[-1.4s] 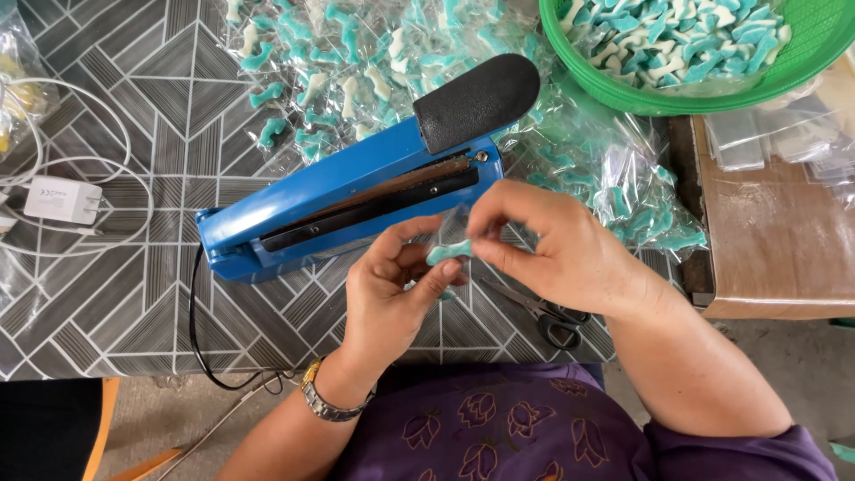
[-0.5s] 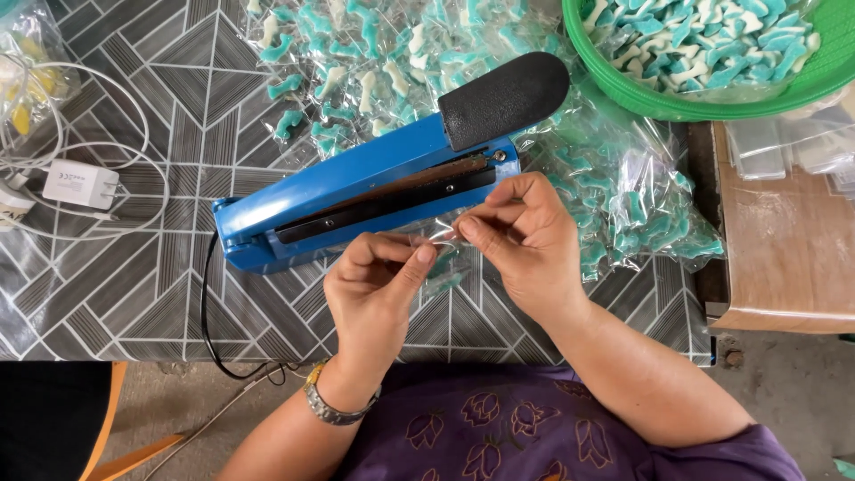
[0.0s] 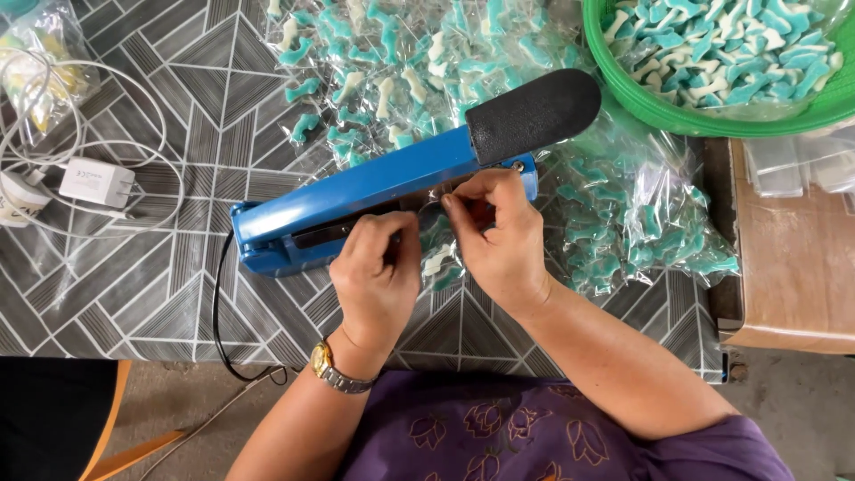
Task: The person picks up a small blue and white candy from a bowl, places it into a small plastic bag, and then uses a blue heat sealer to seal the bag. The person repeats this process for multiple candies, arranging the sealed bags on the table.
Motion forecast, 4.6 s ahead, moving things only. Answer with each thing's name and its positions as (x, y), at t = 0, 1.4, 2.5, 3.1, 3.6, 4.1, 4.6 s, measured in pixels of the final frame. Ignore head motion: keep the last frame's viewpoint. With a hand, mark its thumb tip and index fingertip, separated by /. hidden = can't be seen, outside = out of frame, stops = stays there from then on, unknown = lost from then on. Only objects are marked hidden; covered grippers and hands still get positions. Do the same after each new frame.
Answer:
blue heat sealer: (401, 194) (401, 194) (387, 208) stops
left hand: (408, 214)/(414, 219) (439, 261)/(432, 251) (429, 251)/(442, 258) (435, 265)/(436, 254) (441, 281)/(432, 262) (440, 272)/(439, 243) (436, 257)/(452, 246)
right hand: (445, 197)/(464, 193) (433, 234)/(405, 200) (453, 70)/(478, 19) (472, 100)/(482, 58) (477, 107)/(469, 85) (481, 95)/(477, 111) (482, 96)/(484, 119)

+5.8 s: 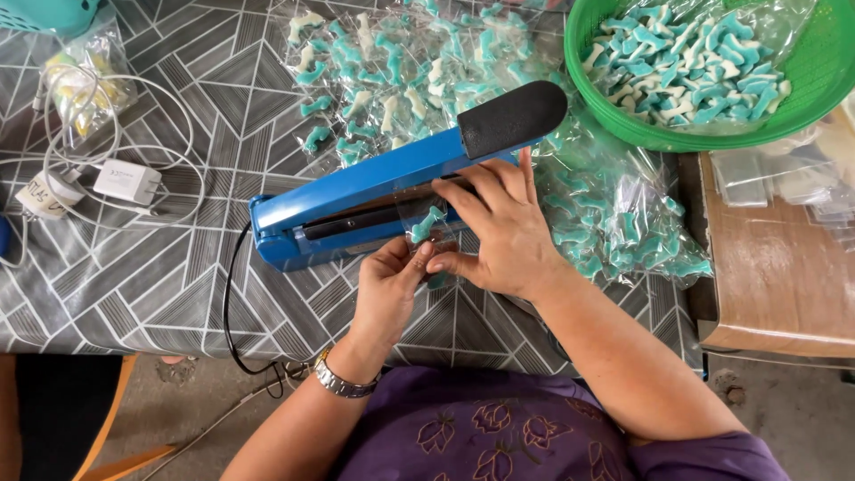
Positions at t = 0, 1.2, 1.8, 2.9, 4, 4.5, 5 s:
clear plastic bag with two candies: (430, 240) (434, 243) (439, 249) (590, 24) hidden hidden hidden
clear plastic bag with one candy: hidden hidden hidden hidden (636, 188) (528, 243) (494, 263)
left hand: (430, 244)/(434, 253) (437, 241)/(440, 249) (447, 251)/(455, 254) (468, 299)/(493, 299) (489, 304)/(494, 296) (533, 265)/(555, 264) (496, 294)/(499, 299)
right hand: (418, 267)/(434, 181) (447, 191)/(452, 197) (453, 210)/(450, 202) (632, 37)/(635, 31) (660, 209)/(664, 191) (528, 276)/(527, 267) (488, 247)/(504, 232)

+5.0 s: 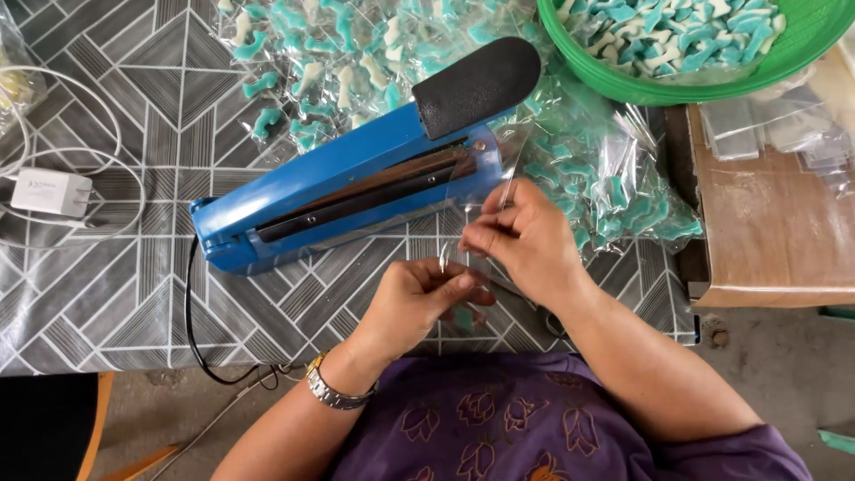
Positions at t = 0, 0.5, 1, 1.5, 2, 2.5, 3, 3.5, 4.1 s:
blue heat sealer: (363, 184) (363, 184) (363, 184) (363, 184) (363, 184) (356, 198) stops
clear plastic bag with one candy: (474, 247) (446, 236) (398, 209) (401, 207) (399, 196) stops
left hand: (478, 280)/(482, 284) (458, 285)/(462, 265) (415, 237)/(415, 242) (399, 225)/(411, 238) (393, 219)/(413, 233) (394, 216)/(415, 238) (395, 218)/(416, 239) (409, 219)/(420, 239) (406, 208)/(422, 228)
right hand: (466, 230)/(483, 211) (457, 191)/(480, 170) (406, 228)/(397, 169) (408, 200)/(419, 164) (438, 241)/(433, 216) (395, 68)/(421, 19) (407, 80)/(423, 31) (417, 79)/(425, 43) (421, 77)/(426, 51)

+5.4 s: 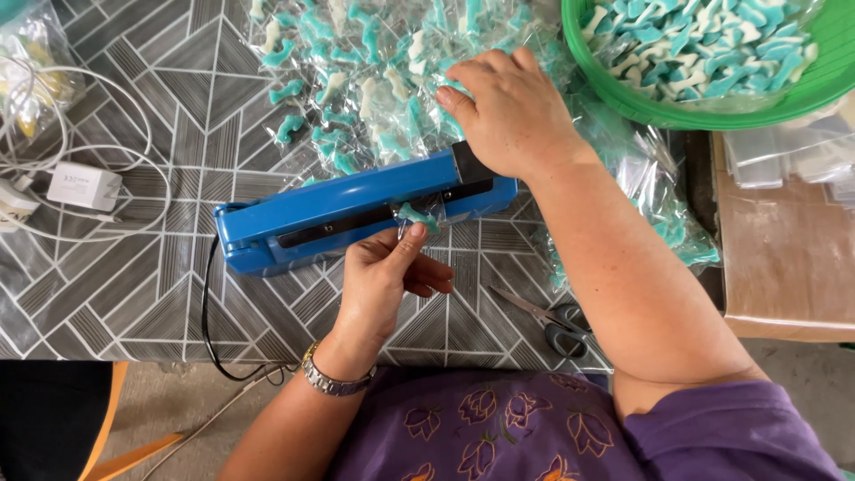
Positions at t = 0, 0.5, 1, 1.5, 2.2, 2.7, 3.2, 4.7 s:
left hand: (421, 223)/(433, 251) (424, 230)/(439, 245) (426, 232)/(435, 254) (427, 234)/(433, 258) (423, 208)/(427, 246) (422, 204)/(434, 234) (415, 201)/(426, 236) (418, 231)/(443, 237)
right hand: (446, 93)/(451, 69) (489, 58)/(518, 97) (430, 262)/(435, 180) (389, 274)/(391, 193) (493, 212)/(459, 191) (489, 209)/(463, 188) (460, 195)/(440, 180) unknown

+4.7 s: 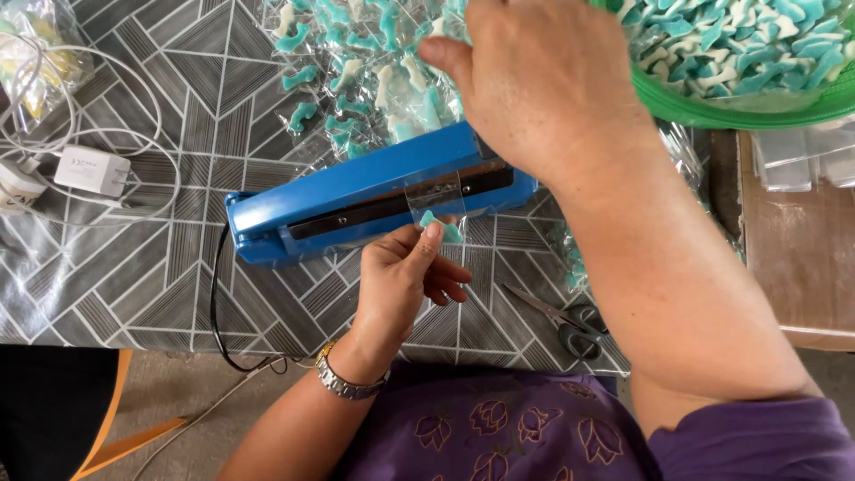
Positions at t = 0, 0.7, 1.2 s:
left hand: (436, 224)/(460, 231) (437, 225)/(458, 236) (440, 226)/(449, 249)

